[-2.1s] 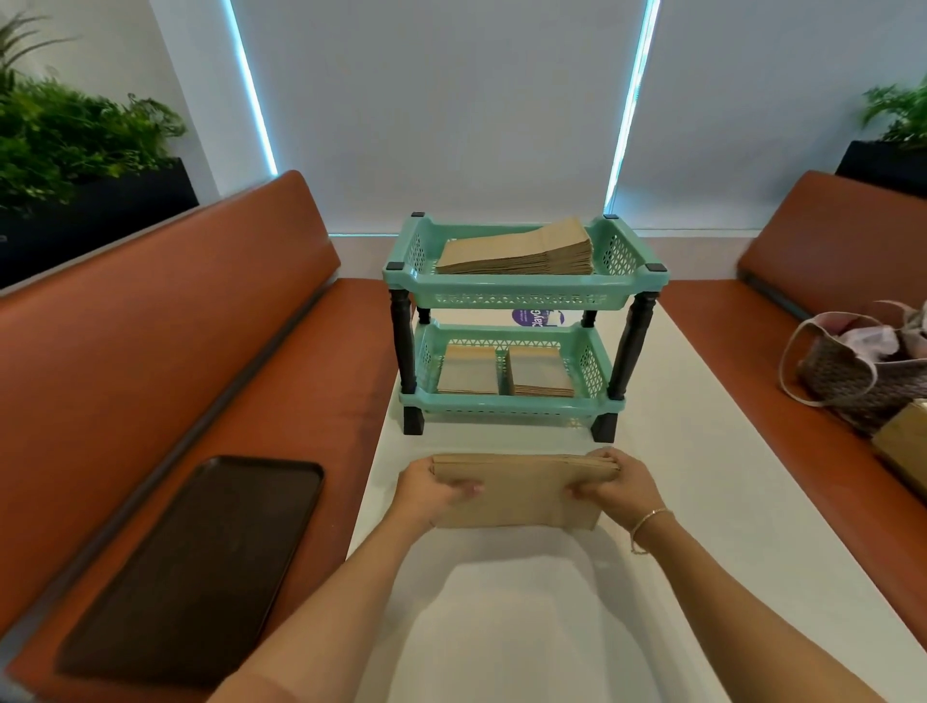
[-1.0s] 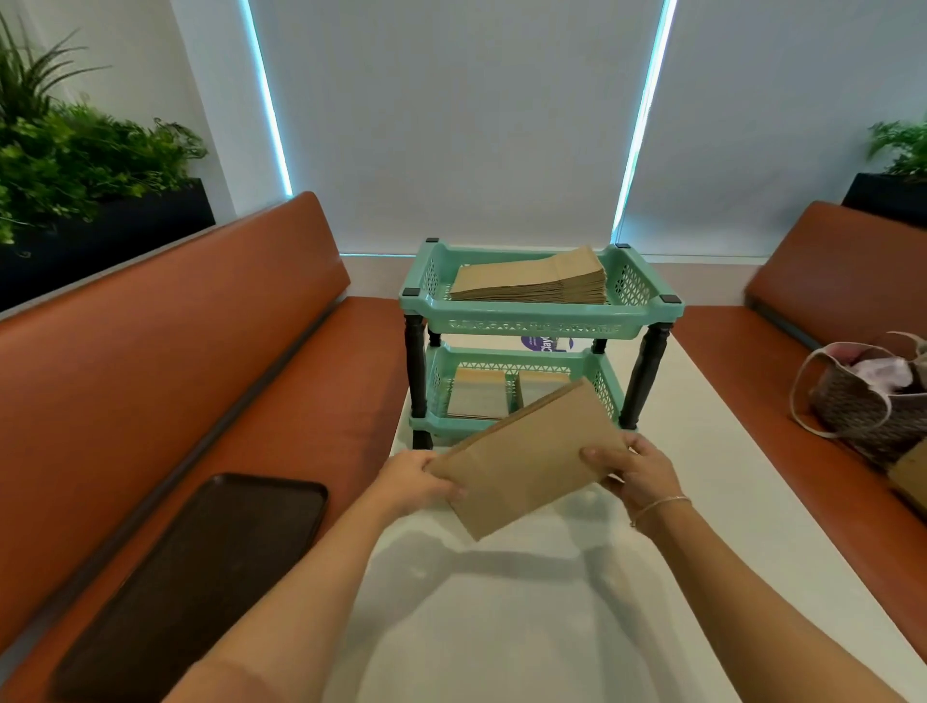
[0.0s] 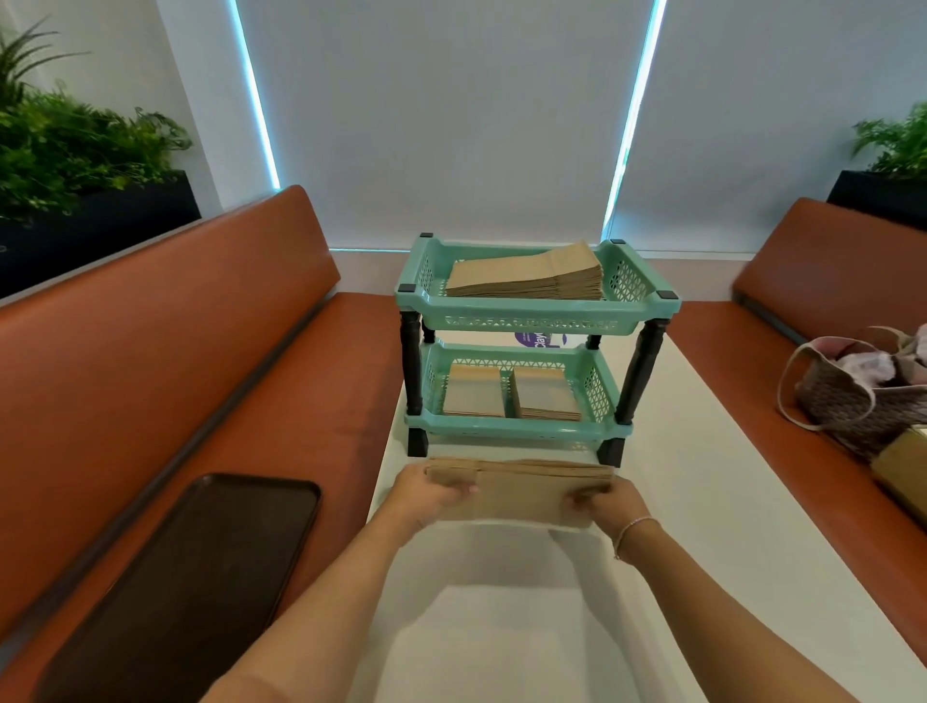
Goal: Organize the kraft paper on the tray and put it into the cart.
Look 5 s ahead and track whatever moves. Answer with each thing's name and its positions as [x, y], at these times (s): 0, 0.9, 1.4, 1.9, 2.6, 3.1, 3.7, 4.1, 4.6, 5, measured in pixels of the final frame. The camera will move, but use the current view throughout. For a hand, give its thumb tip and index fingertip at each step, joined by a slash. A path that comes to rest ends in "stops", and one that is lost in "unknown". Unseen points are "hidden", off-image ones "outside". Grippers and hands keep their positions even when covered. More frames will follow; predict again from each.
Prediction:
thin stack of kraft paper bags: [519, 491] [627, 156] [561, 187] [529, 248] hidden hidden hidden hidden hidden hidden
thick stack of kraft paper bags: [526, 275] [526, 275] [526, 275] [526, 275] [530, 197] [541, 202] [549, 192] [550, 189] [563, 145] [560, 158]
left hand: [479, 486]/[474, 468] [578, 223]/[573, 219] [515, 162]/[508, 147] [487, 246]/[472, 247] [487, 275]/[461, 266] [489, 284]/[461, 272] [489, 280]/[467, 271] [496, 286]/[468, 280] [496, 253]/[477, 233] [498, 240]/[488, 205]
right hand: [571, 500]/[568, 482] [562, 267]/[567, 246] [605, 235]/[601, 221] [577, 221]/[590, 225] [571, 243]/[577, 249] [552, 253]/[573, 278] [552, 251]/[568, 268] [560, 260]/[564, 262] [577, 263]/[568, 232] [579, 286]/[579, 245]

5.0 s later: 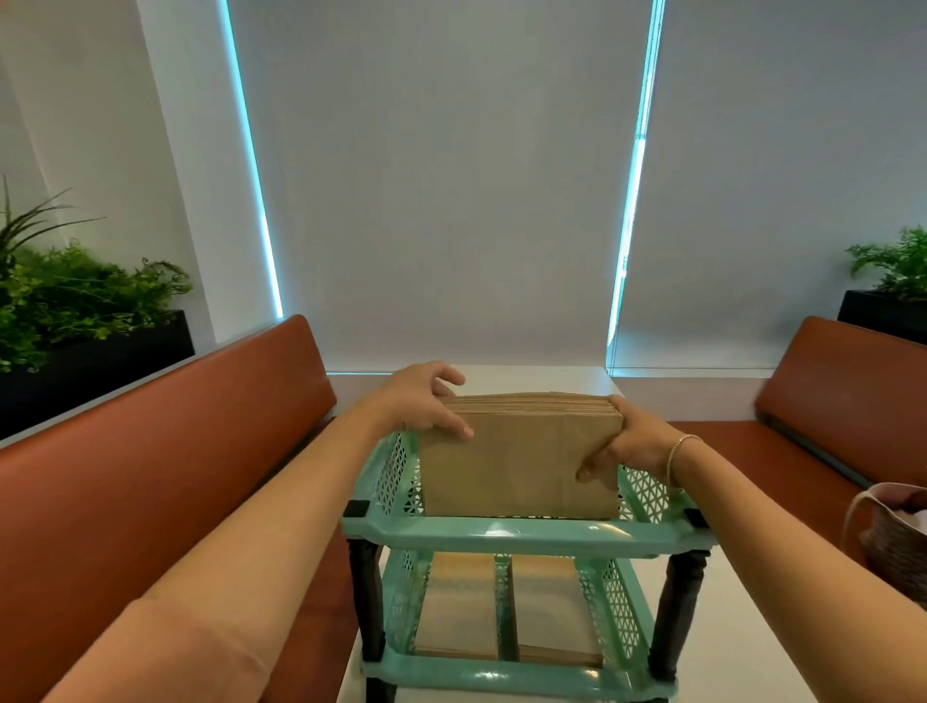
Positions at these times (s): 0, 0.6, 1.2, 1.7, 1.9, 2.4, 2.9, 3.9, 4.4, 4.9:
thick stack of kraft paper bags: [520, 459] [523, 464] [520, 462] [517, 463] [521, 459] [523, 437] [533, 362] [526, 414] stops
left hand: [476, 433]/[467, 383] [562, 471]/[541, 387] [546, 475]/[542, 394] [468, 467]/[463, 397] [472, 464]/[466, 405] [489, 410]/[476, 355] [539, 388]/[500, 369] [499, 512]/[476, 434] [509, 502]/[488, 432] [509, 505]/[485, 428]
right hand: [582, 487]/[578, 425] [579, 454]/[583, 344] [570, 477]/[542, 399] [577, 475]/[554, 414] [581, 469]/[558, 407] [580, 455]/[572, 407] [547, 438]/[538, 403] [535, 508]/[519, 465] [531, 442]/[532, 403] [510, 395]/[493, 311]

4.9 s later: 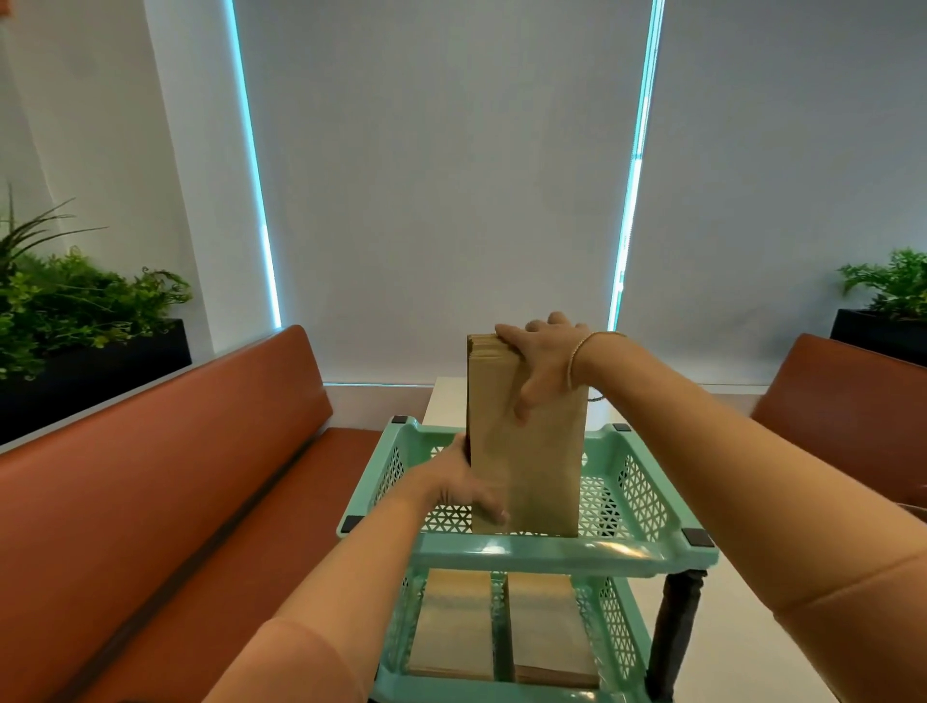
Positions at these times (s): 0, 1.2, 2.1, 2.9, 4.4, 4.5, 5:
thick stack of kraft paper bags: [526, 433] [533, 433] [519, 467] [523, 458] [517, 475] [516, 476] [500, 480]
left hand: [506, 521]/[483, 443] [500, 505]/[487, 437] [479, 452]/[444, 381] [463, 454]/[464, 441] [456, 455]/[445, 449] unknown
right hand: [509, 411]/[492, 327] [541, 384]/[542, 361] [576, 480]/[570, 467] [578, 477]/[586, 461] [557, 468]/[579, 464] [560, 465]/[585, 462] [522, 447]/[540, 439]

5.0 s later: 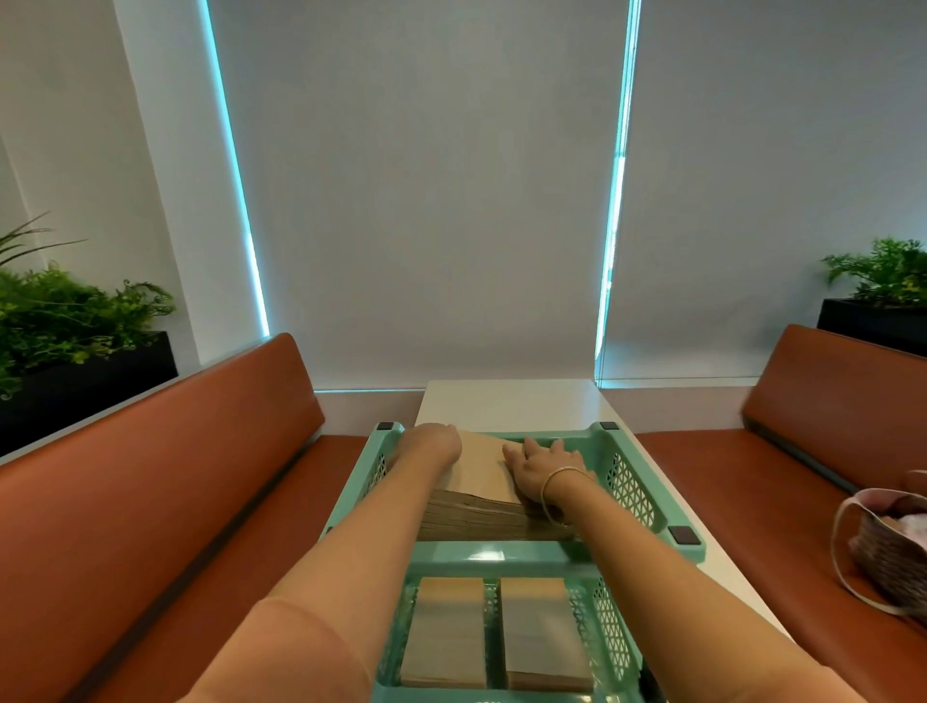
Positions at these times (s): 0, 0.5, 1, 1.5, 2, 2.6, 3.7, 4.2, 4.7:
left hand: [447, 424]/[429, 443] [446, 427]/[426, 440] [455, 426]/[421, 456] [447, 419]/[423, 447] [491, 437]/[477, 443] [506, 645]/[491, 648] [423, 603]/[423, 612] unknown
right hand: [509, 450]/[528, 441] [515, 454]/[535, 442] [538, 447]/[569, 459] [544, 443]/[574, 465] [530, 484]/[551, 507] [570, 653]/[577, 646] [497, 592]/[494, 588] unknown

